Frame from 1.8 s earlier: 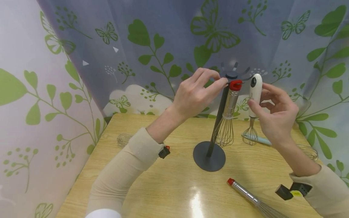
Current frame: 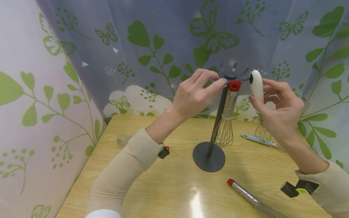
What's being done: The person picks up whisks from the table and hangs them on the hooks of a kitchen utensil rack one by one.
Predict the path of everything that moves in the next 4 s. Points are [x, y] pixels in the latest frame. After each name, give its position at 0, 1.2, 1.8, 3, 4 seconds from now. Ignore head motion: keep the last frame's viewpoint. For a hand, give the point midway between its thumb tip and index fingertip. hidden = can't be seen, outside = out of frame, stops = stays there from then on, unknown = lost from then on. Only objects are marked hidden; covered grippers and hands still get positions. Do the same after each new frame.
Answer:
white-handled whisk: [258, 96] [259, 95] [255, 97] [247, 100] [245, 102]
right hand: [253, 90] [252, 90] [248, 91] [243, 94] [241, 95]

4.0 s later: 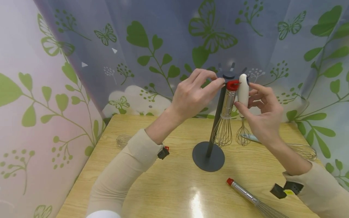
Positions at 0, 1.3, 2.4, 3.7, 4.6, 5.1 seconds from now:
right hand: [239, 95] [245, 118] [247, 143] [240, 164] [234, 170] [233, 176]

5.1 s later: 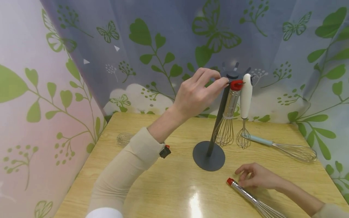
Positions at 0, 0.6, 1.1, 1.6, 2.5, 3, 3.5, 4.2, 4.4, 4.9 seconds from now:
steel whisk with red cap: [255, 201] [255, 201] [255, 201] [256, 200] [260, 191] [262, 183] [262, 174] [262, 162] [261, 158] [259, 146]
right hand: [234, 176] [234, 179] [232, 181] [232, 180] [238, 170] [241, 160] [244, 150] [250, 137] [251, 134] [251, 124]

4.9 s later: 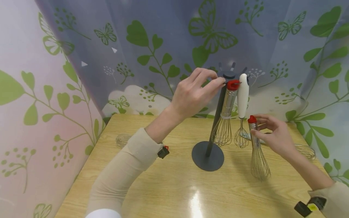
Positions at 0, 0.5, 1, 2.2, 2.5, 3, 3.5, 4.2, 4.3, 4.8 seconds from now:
steel whisk with red cap: [257, 145] [254, 133] [254, 126] [253, 112] [255, 107] [255, 102] [253, 97] [252, 95] stops
right hand: [249, 123] [248, 113] [249, 107] [251, 94] [253, 90] [255, 84] [252, 80] [247, 77] stops

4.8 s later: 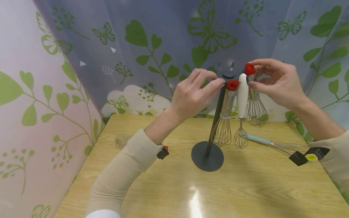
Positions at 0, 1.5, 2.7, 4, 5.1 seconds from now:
steel whisk with red cap: [253, 94] [252, 97] [247, 108] [236, 107] [238, 106]
right hand: [246, 78] [241, 81] [241, 86] [238, 88] [246, 82]

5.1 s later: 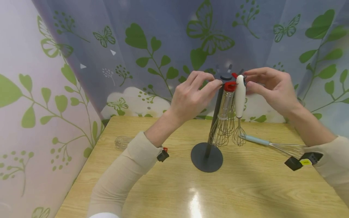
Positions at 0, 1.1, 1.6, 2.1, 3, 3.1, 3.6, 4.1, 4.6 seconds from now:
left hand: [218, 85] [219, 85] [218, 85] [217, 85] [213, 83] [212, 82] [210, 81] stops
right hand: [242, 83] [237, 74] [237, 75] [237, 76] [238, 79] [238, 79] [239, 82] stops

